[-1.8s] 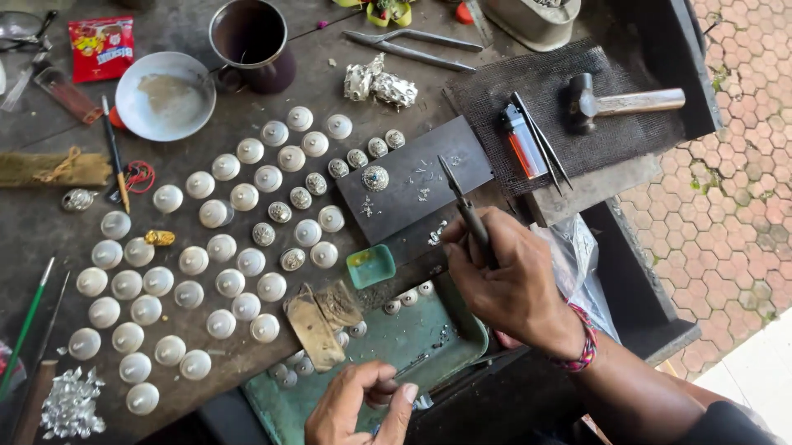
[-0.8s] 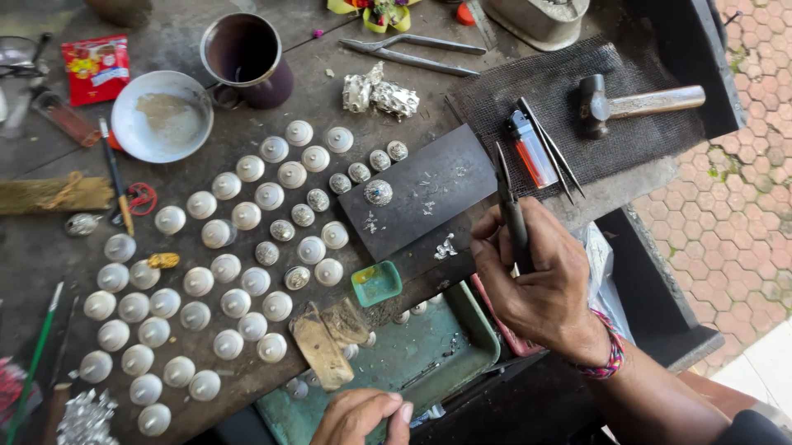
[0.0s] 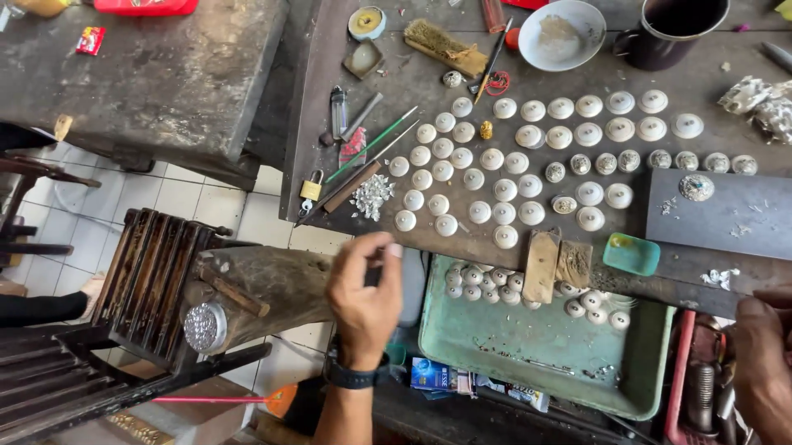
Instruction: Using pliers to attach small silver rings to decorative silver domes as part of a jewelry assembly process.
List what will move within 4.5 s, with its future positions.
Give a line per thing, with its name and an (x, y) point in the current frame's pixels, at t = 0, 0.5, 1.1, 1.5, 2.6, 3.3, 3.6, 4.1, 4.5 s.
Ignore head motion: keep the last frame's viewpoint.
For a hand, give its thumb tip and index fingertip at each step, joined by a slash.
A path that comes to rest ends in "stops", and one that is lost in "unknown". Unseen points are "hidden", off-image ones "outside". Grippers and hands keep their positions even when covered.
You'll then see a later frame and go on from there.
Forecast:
small grey-handled pliers: hidden hidden outside (693, 376) (627, 333) (550, 343) (551, 343) (553, 351) (555, 351)
tiny silver piece: hidden hidden hidden hidden (564, 321) (519, 296) stops
left hand: (394, 249)/(390, 240) (373, 231)/(375, 216) (382, 241)/(385, 237) (580, 320)/(589, 317) (559, 318)/(556, 326) (512, 293)/(508, 299) stops
right hand: (754, 302)/(752, 296) (744, 296)/(751, 293) (742, 297)/(757, 326) (642, 354)/(689, 375) (589, 344)/(622, 376) (544, 352)/(529, 360) (543, 352)/(528, 358) (544, 360)/(545, 374) (546, 361)/(548, 377)

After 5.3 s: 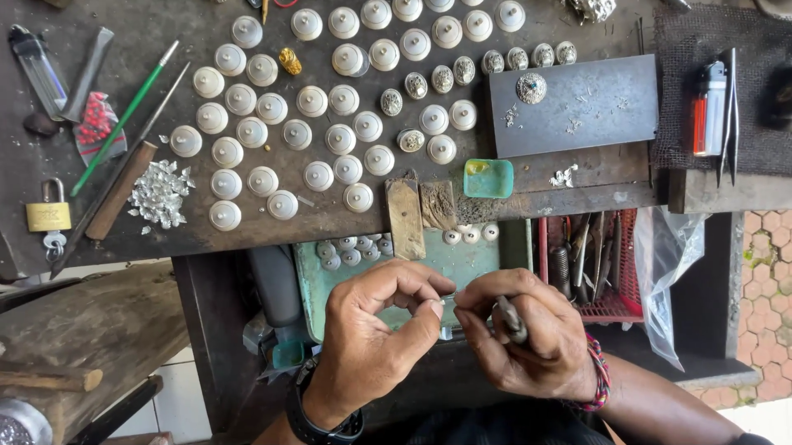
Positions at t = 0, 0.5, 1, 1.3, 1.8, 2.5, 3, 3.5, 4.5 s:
small grey-handled pliers: (510, 320) (521, 325) (441, 316) (440, 317) (441, 316) (494, 326) (524, 324) (524, 313) (439, 320)
tiny silver piece: (448, 297) (452, 301) (385, 282) (385, 283) (385, 284) (419, 299) (472, 307) (459, 301) (391, 281)
left hand: (438, 305)/(439, 316) (439, 301)/(441, 310) (371, 284)/(376, 288) (371, 283)/(375, 289) (371, 285)/(373, 293) (412, 298)/(414, 306) (466, 307)/(464, 312) (453, 300)/(450, 308) (381, 286)/(383, 289)
right hand: (463, 310)/(513, 327) (462, 316)/(514, 310) (435, 338)/(432, 350) (434, 339)/(437, 352) (437, 339)/(444, 348) (453, 334)/(494, 340) (482, 318)/(522, 319) (474, 312)/(526, 334) (434, 341)/(426, 346)

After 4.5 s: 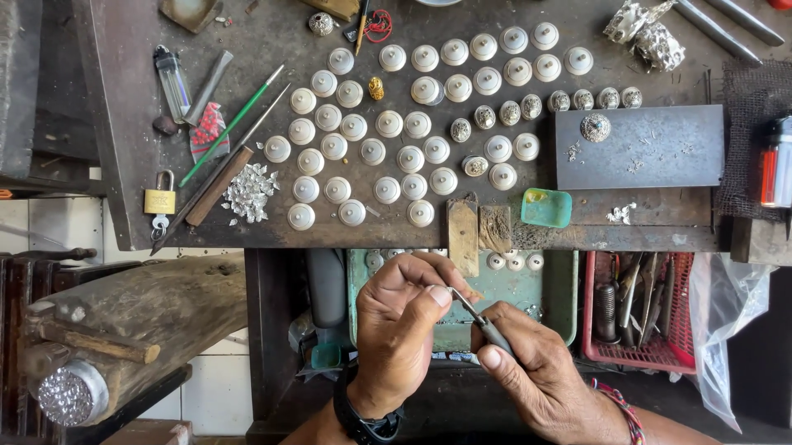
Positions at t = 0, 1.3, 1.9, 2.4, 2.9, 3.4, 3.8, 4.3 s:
small grey-handled pliers: (491, 333) (586, 348) (576, 344) (500, 334) stops
tiny silver piece: (450, 289) (522, 325) (521, 323) (453, 293) (450, 294) stops
left hand: (443, 292)/(444, 295) (514, 323)/(510, 333) (517, 322)/(512, 326) (450, 296)/(450, 300) (446, 299)/(443, 301) stops
right hand: (487, 351)/(474, 357) (530, 338)/(581, 327) (535, 332)/(577, 338) (503, 354)/(489, 365) (496, 357)/(483, 365) (491, 354)/(506, 366) (495, 355)/(496, 364) (494, 353)/(511, 368)

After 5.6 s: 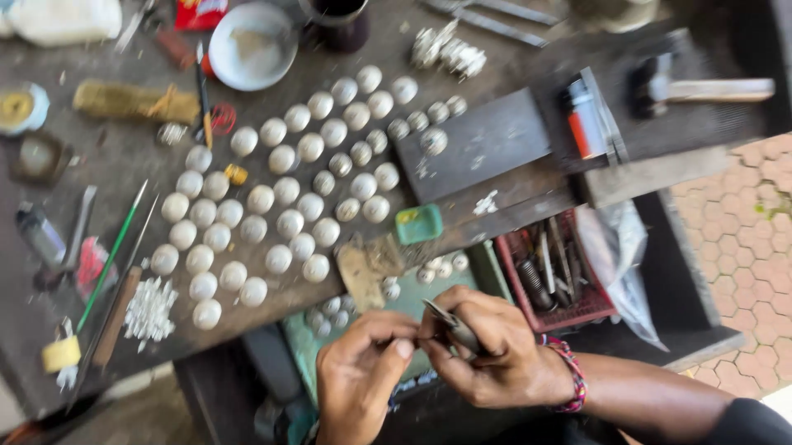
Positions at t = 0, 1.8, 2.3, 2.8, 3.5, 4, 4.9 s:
small grey-handled pliers: (458, 331) hidden (483, 254) (467, 342) (450, 308) (451, 291) (379, 360)
tiny silver piece: hidden hidden hidden hidden (397, 339) (392, 340) (323, 339)
left hand: (406, 339)/(417, 338) (100, 377)/(83, 369) (103, 367)/(97, 359) (380, 334)/(372, 337) (385, 347)/(389, 341) (375, 343)/(385, 349) (301, 352)/(302, 360)

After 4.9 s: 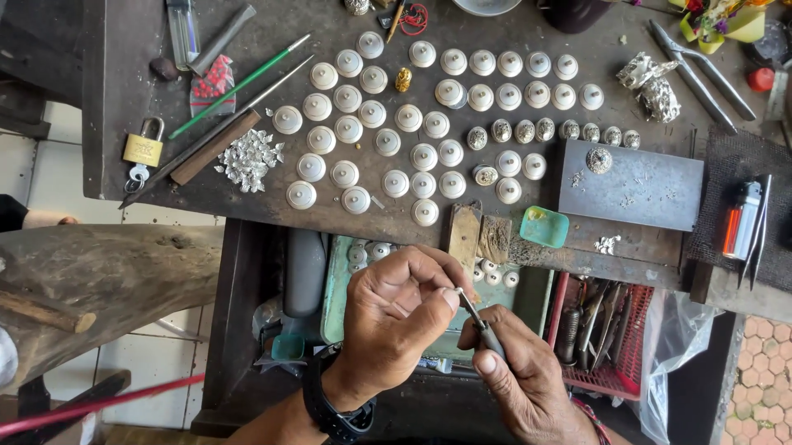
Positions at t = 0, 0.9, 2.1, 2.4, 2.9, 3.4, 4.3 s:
small grey-handled pliers: (489, 337) (489, 336) (541, 304) (555, 315) (559, 317) (544, 322) (516, 331)
tiny silver piece: (458, 290) (458, 290) (490, 326) hidden hidden hidden (474, 285)
left hand: (455, 293)/(449, 301) (453, 291)/(449, 299) (479, 331)/(473, 341) (479, 331)/(478, 337) (491, 328)/(489, 333) (496, 321)/(495, 314) (476, 282)/(476, 287)
right hand: (485, 353)/(461, 351) (484, 353)/(472, 356) (496, 318)/(526, 348) (499, 321)/(515, 344) (507, 324)/(529, 356) (515, 280)/(518, 276) (521, 346)/(498, 356)

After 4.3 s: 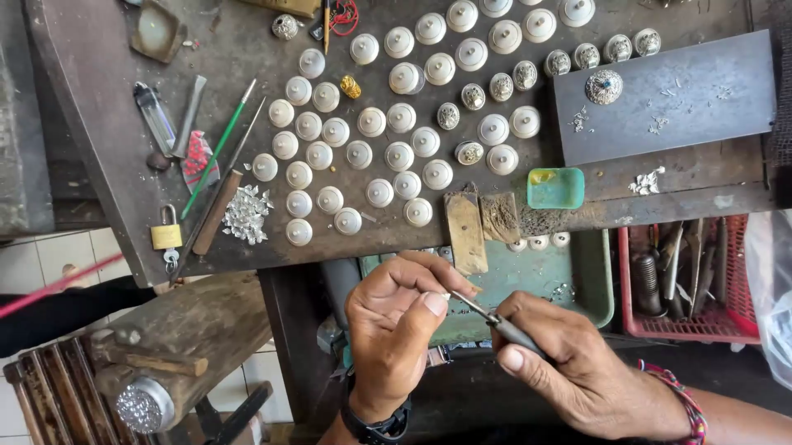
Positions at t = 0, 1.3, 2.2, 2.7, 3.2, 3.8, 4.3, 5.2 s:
small grey-handled pliers: (510, 331) (506, 336) (631, 273) (609, 290) (579, 313) (575, 335) (522, 323) (497, 327)
left hand: (439, 297)/(443, 301) (437, 302)/(441, 304) (511, 335)/(517, 326) (507, 315)/(516, 316) (522, 313)/(536, 313) (512, 327)/(515, 329) (439, 300)/(448, 308) (424, 295)/(428, 305)
right hand: (509, 352)/(502, 359) (501, 357)/(514, 359) (549, 301)/(548, 307) (607, 263)/(594, 256) (536, 306)/(531, 312) (528, 313)/(531, 328) (513, 348)/(509, 345) (489, 349)/(484, 351)

